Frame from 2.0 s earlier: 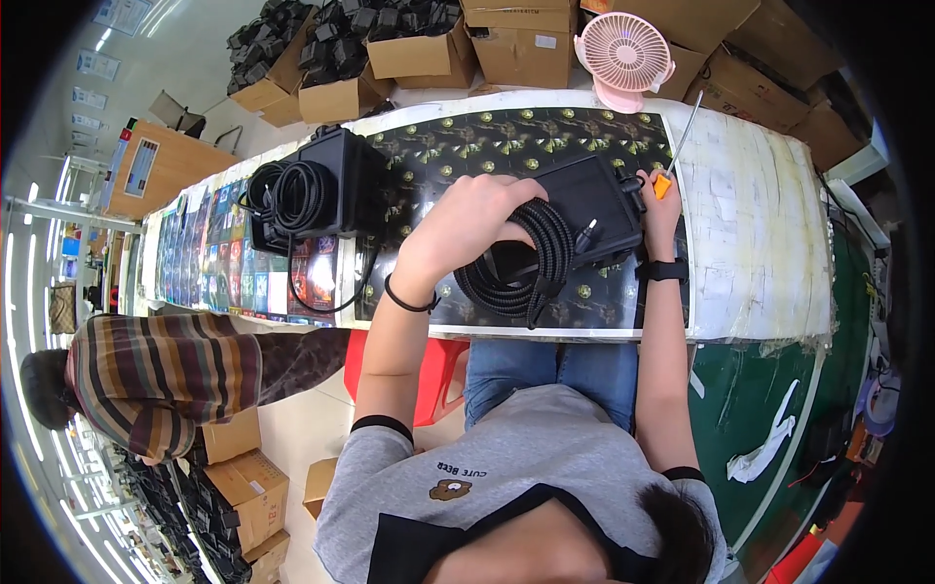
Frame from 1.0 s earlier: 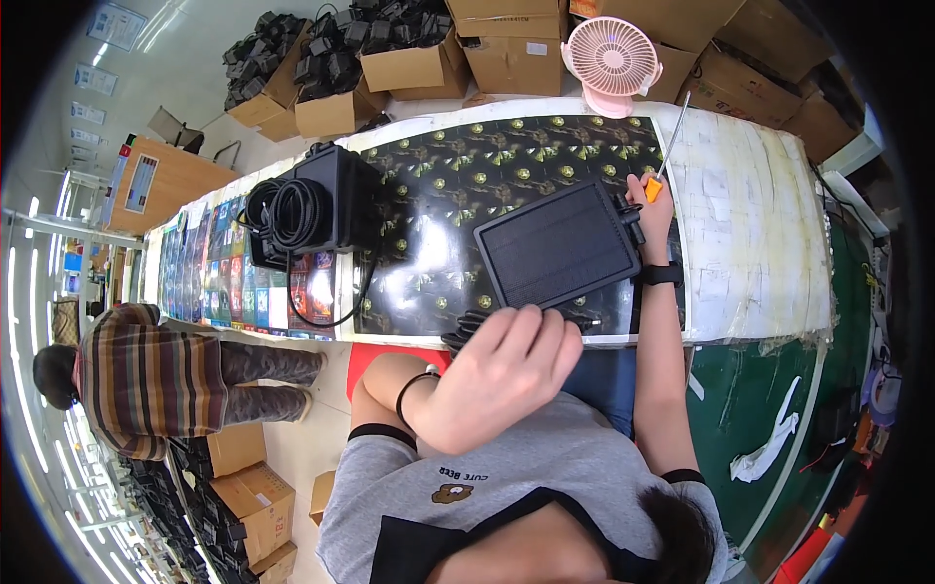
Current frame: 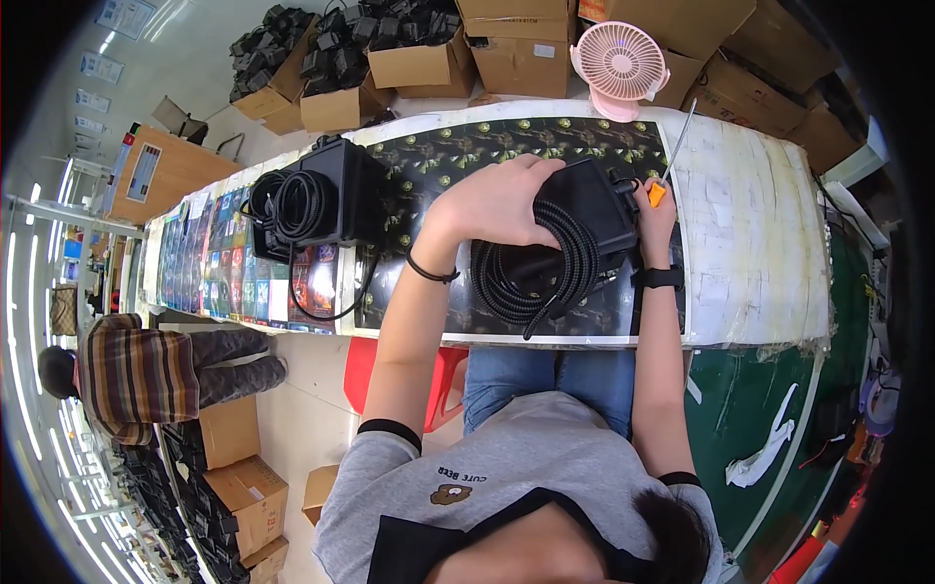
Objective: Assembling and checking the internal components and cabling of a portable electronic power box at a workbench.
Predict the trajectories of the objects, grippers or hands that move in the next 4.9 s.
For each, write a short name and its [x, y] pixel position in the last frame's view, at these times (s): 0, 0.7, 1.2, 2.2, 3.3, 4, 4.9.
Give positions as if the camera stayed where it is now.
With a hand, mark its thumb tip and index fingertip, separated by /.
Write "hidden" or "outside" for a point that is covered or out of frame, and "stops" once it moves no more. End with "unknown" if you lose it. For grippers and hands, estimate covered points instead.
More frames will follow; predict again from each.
orange-handled screwdriver: [663, 178] [664, 176] [664, 177] [668, 177] [652, 187] [736, 218] [860, 343]
black power box: [570, 228] [572, 240] [567, 255] [557, 245] [374, 196] [365, 194] [365, 194]
coiled black cable: [535, 264] [545, 262] [558, 243] [541, 235] [357, 196] stops
black power box with red wire: hidden hidden hidden hidden hidden [860, 370] [846, 350]
left hand: [551, 243]/[555, 160] [554, 234]/[579, 178] [570, 216]/[580, 182] [541, 300]/[513, 223] [427, 255]/[378, 249] [562, 257]/[570, 237] [564, 258]/[571, 239]
right hand: [635, 177]/[646, 188] [635, 177]/[645, 188] [635, 177]/[645, 187] [639, 178]/[648, 186] [629, 183]/[637, 187] [726, 197]/[722, 194] [852, 326]/[854, 322]

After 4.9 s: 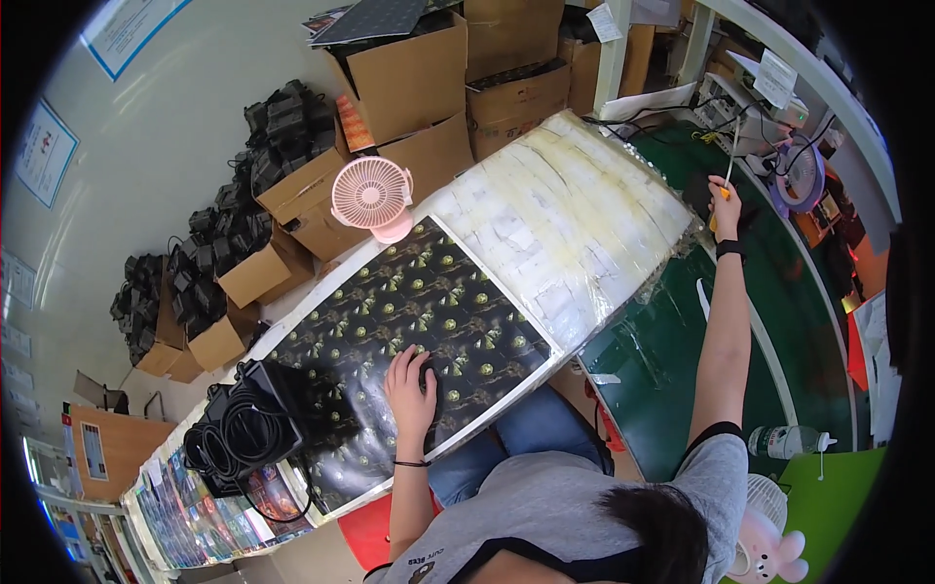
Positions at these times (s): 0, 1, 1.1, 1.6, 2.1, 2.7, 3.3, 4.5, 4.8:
orange-handled screwdriver: [728, 182] [506, 357] [527, 334] [501, 340] [503, 294] [500, 301] stops
black power box with red wire: [719, 204] [424, 351] [405, 373] [408, 379] [429, 339] [427, 346] stops
coiled black cable: hidden [442, 332] [413, 362] [414, 379] [446, 347] [442, 363] [327, 393] [355, 385] [355, 385]
left hand: [430, 371]/[425, 355] [357, 384]/[346, 371] [362, 378]/[350, 363] [394, 410]/[377, 413] [445, 393]/[418, 389] [426, 371]/[409, 348] [344, 396]/[313, 395] [466, 418]/[455, 386] [459, 412]/[441, 380]
right hand: [710, 182]/[709, 177] [488, 382]/[478, 373] [506, 355]/[497, 347] [481, 355]/[479, 327] [494, 324]/[488, 277] [494, 331]/[485, 279] [495, 329]/[486, 279] [497, 338]/[491, 288] [496, 338]/[489, 295]

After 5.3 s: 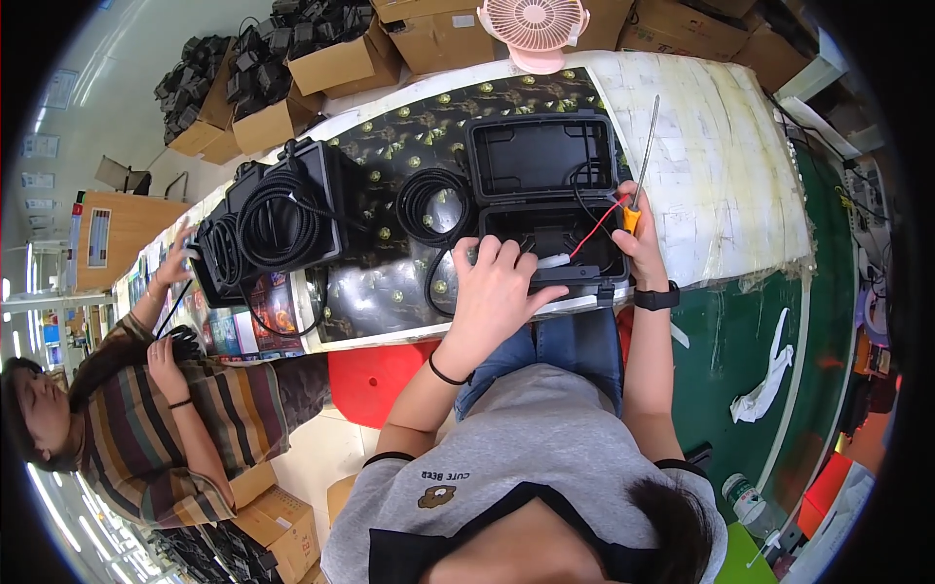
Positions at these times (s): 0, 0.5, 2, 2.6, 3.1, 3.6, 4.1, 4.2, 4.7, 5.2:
black power box with red wire: [548, 203] [547, 203] [549, 205] [547, 205] [548, 205] [546, 206] [541, 211] [540, 208] [529, 202] [529, 202]
left hand: [559, 292]/[526, 263] [530, 310]/[508, 276] [520, 300]/[527, 268] [519, 297]/[526, 257] [467, 211]/[436, 171] [468, 175]/[464, 141] [463, 202]/[461, 178] [464, 200]/[459, 173] [453, 187]/[445, 158] [466, 199]/[445, 161]
right hand: [610, 232]/[618, 183] [612, 231]/[617, 183] [614, 237]/[624, 189] [611, 239]/[625, 187] [611, 237]/[625, 188] [609, 235]/[622, 195] [612, 216]/[615, 181] [615, 210]/[611, 181] stops

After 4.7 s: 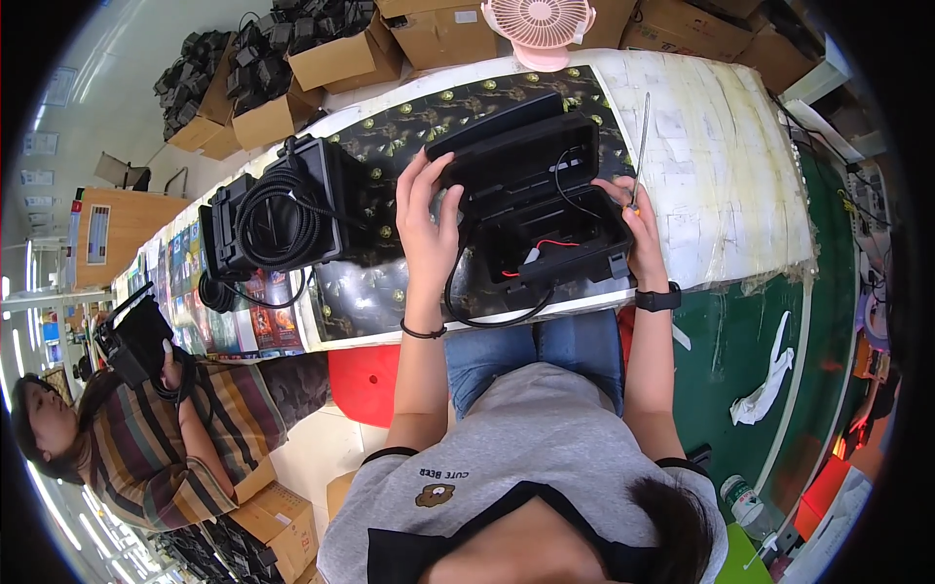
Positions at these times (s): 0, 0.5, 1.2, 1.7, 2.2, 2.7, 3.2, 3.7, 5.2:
orange-handled screwdriver: [636, 190] [635, 188] [637, 181] [639, 192] [649, 225] [663, 227] [661, 215] [636, 168] [606, 134]
black power box with red wire: [532, 201] [532, 202] [541, 225] [546, 216] [548, 218] [544, 218] [548, 218] [541, 222] [539, 191]
left hand: [455, 185]/[447, 156] [468, 198]/[447, 159] [524, 316]/[472, 228] [535, 279]/[498, 210] [532, 269]/[508, 221] [530, 268]/[507, 220] [530, 270]/[509, 221] [533, 276]/[511, 231] [498, 148]/[492, 136]
right hand: [623, 208]/[614, 178] [621, 205]/[613, 178] [629, 196]/[616, 177] [620, 204]/[620, 172] [624, 223]/[627, 218] [621, 227]/[621, 205] [634, 211]/[627, 213] [622, 161]/[622, 148] [607, 143]/[602, 137]

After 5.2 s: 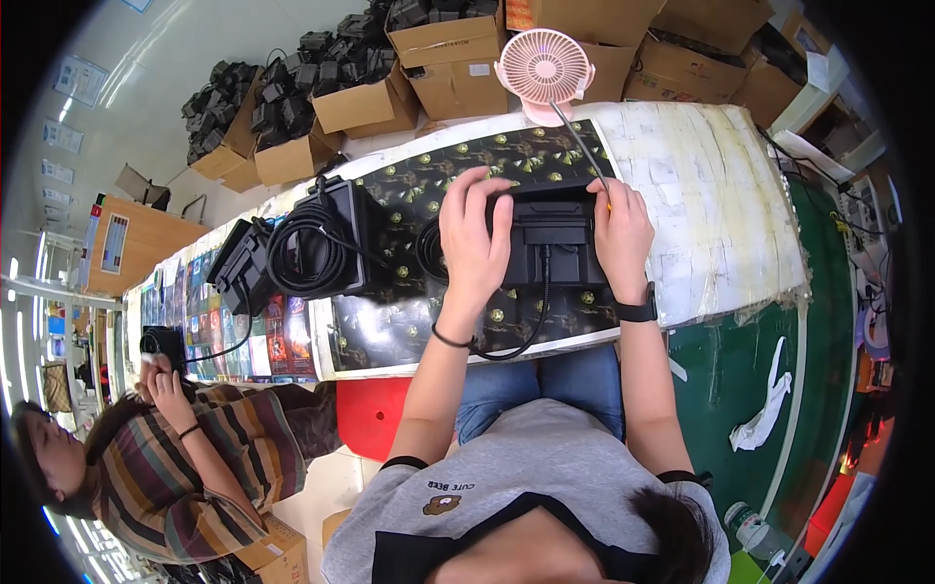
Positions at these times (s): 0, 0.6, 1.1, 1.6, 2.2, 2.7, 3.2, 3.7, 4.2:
orange-handled screwdriver: [603, 184] [605, 187] [614, 183] [580, 257] [537, 253] [540, 275] [536, 276] [519, 278] [520, 286]
black power box with red wire: [544, 237] [551, 243] [556, 236] [498, 189] stops
left hand: [508, 198]/[504, 187] [570, 197]/[552, 187] [557, 194]/[544, 182] [474, 148]/[467, 141] stops
right hand: [604, 192]/[599, 187] [605, 199]/[602, 192] [605, 195]/[604, 186] [591, 284]/[589, 243] [552, 293]/[550, 251] [539, 294]/[537, 257] [535, 286]/[526, 255] [514, 299]/[514, 262] [518, 289]/[501, 265]

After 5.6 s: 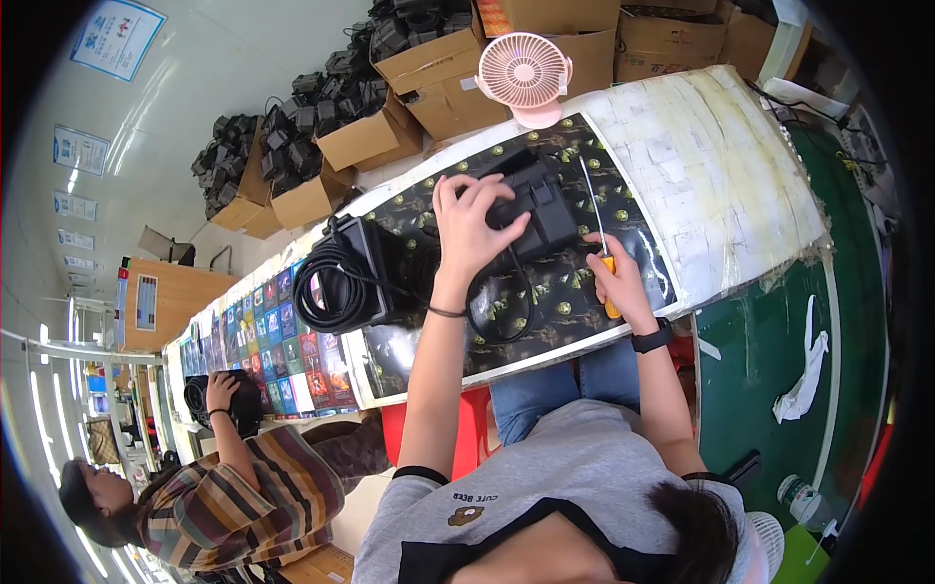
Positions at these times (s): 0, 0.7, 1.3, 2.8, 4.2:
orange-handled screwdriver: [603, 245] [621, 229] [631, 226] [632, 221] [642, 227]
black power box with red wire: [519, 212] [518, 246] [516, 246] [511, 249] [362, 257]
left hand: [520, 217]/[505, 201] [531, 281]/[496, 286] [540, 290]/[509, 305] [536, 287]/[520, 289] [330, 344]/[326, 337]
right hand: [589, 256]/[586, 240] [597, 234]/[600, 210] [590, 229]/[614, 230] [594, 226]/[611, 230] [621, 238]/[634, 214]

